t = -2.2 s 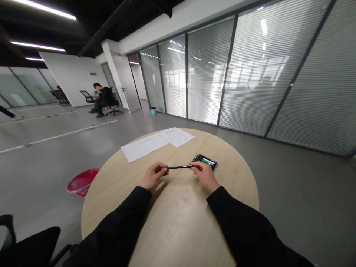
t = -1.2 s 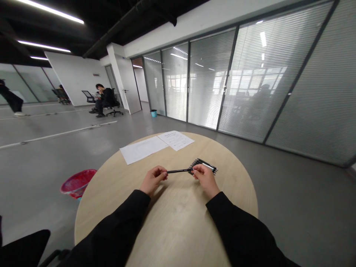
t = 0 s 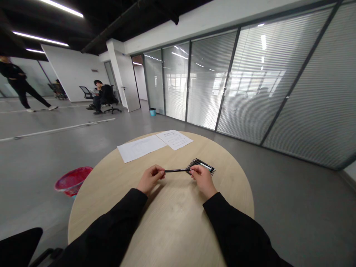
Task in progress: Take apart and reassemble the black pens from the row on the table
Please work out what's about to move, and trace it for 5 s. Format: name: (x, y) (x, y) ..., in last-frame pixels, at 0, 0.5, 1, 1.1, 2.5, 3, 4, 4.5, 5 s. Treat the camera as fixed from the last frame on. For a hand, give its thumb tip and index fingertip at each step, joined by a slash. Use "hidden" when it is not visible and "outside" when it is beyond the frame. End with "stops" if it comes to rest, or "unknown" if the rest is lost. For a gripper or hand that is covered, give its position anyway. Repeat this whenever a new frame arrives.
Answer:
right hand: (190, 171)/(190, 170) (191, 170)/(190, 170) (191, 170)/(190, 170) (191, 170)/(190, 171) (192, 170)/(192, 175) stops

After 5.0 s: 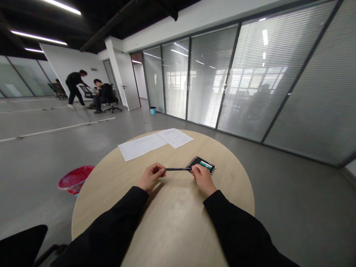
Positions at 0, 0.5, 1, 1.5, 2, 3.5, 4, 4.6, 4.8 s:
left hand: (167, 170)/(164, 171) (166, 169)/(163, 171) (166, 169)/(163, 171) (166, 169)/(163, 170) (166, 169)/(163, 171) (168, 171)/(165, 172) (168, 171)/(165, 174) (166, 168)/(162, 180) (166, 168)/(163, 178)
right hand: (193, 166)/(193, 174) (191, 169)/(190, 168) (192, 168)/(190, 168) (192, 168)/(190, 170) (192, 168)/(190, 171) (190, 168)/(189, 171) (189, 169)/(189, 171) (188, 174)/(188, 172) (188, 173)/(188, 171)

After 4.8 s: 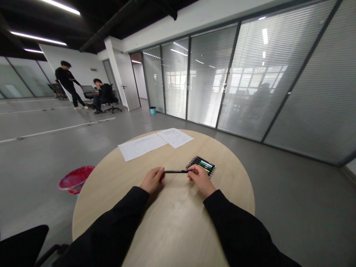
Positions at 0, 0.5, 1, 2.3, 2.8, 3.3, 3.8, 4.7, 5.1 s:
left hand: (166, 168)/(164, 178) (168, 170)/(165, 174) (168, 171)/(166, 172) (169, 172)/(167, 170) (167, 168)/(164, 173) (162, 163)/(160, 171) (161, 163)/(161, 166) (163, 164)/(159, 166) (162, 165)/(157, 166)

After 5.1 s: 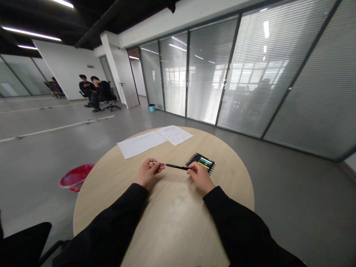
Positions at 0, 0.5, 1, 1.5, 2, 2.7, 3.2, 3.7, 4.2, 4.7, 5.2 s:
black pen barrel: (178, 167) (183, 164) (177, 172) (175, 175) stops
thin ink refill: (160, 163) (151, 159) (159, 164) (164, 168) (169, 173) (172, 180) stops
left hand: (161, 162)/(156, 163) (149, 158)/(145, 159) (158, 162)/(153, 163) (162, 165)/(157, 166) (166, 168)/(161, 168) (160, 165)/(155, 165) (166, 169)/(162, 171) (174, 174)/(169, 176) (168, 170)/(164, 177) (161, 173)/(157, 177) (160, 177)/(163, 176)
right hand: (189, 171)/(188, 171) (191, 167)/(191, 167) (187, 176)/(182, 175) (188, 179)/(182, 178) (181, 177)/(181, 178) (181, 180)/(181, 183) (181, 181)/(181, 183) (174, 178)/(175, 179) stops

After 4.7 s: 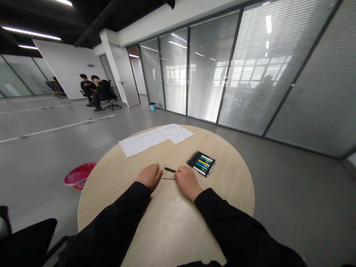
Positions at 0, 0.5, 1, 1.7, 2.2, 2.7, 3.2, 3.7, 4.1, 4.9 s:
black pen barrel: (173, 171) (173, 171) (173, 171) (173, 171) (176, 172) (176, 172) (177, 171) (178, 167) stops
left hand: (162, 170)/(159, 174) (161, 175)/(164, 173) (164, 173)/(166, 173) (164, 173)/(166, 174) (166, 175)/(168, 175) (167, 172)/(168, 173) (165, 172)/(166, 174) (163, 176)/(163, 181) (164, 177)/(164, 183) (167, 180)/(168, 185)
right hand: (175, 176)/(177, 178) (176, 176)/(176, 178) (176, 176)/(176, 178) (186, 171)/(184, 172) (184, 174)/(185, 175) (184, 174)/(185, 176) (185, 173)/(185, 176) (186, 171)/(187, 173) stops

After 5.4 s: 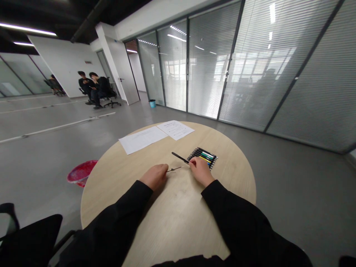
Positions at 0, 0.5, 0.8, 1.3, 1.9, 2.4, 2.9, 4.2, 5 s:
black pen barrel: (181, 158) (185, 153) (185, 152) (184, 154) (174, 164) stops
thin ink refill: (172, 170) (162, 156) (163, 156) (162, 156) (161, 161) hidden hidden hidden hidden
left hand: (164, 174)/(166, 177) (158, 161)/(159, 160) (159, 161)/(160, 161) (155, 161)/(159, 159) (163, 162)/(163, 160) (163, 161)/(161, 160) stops
right hand: (191, 163)/(190, 164) (195, 157)/(192, 156) (196, 156)/(192, 155) (196, 157)/(192, 156) (186, 167)/(183, 165) (185, 170)/(182, 171) stops

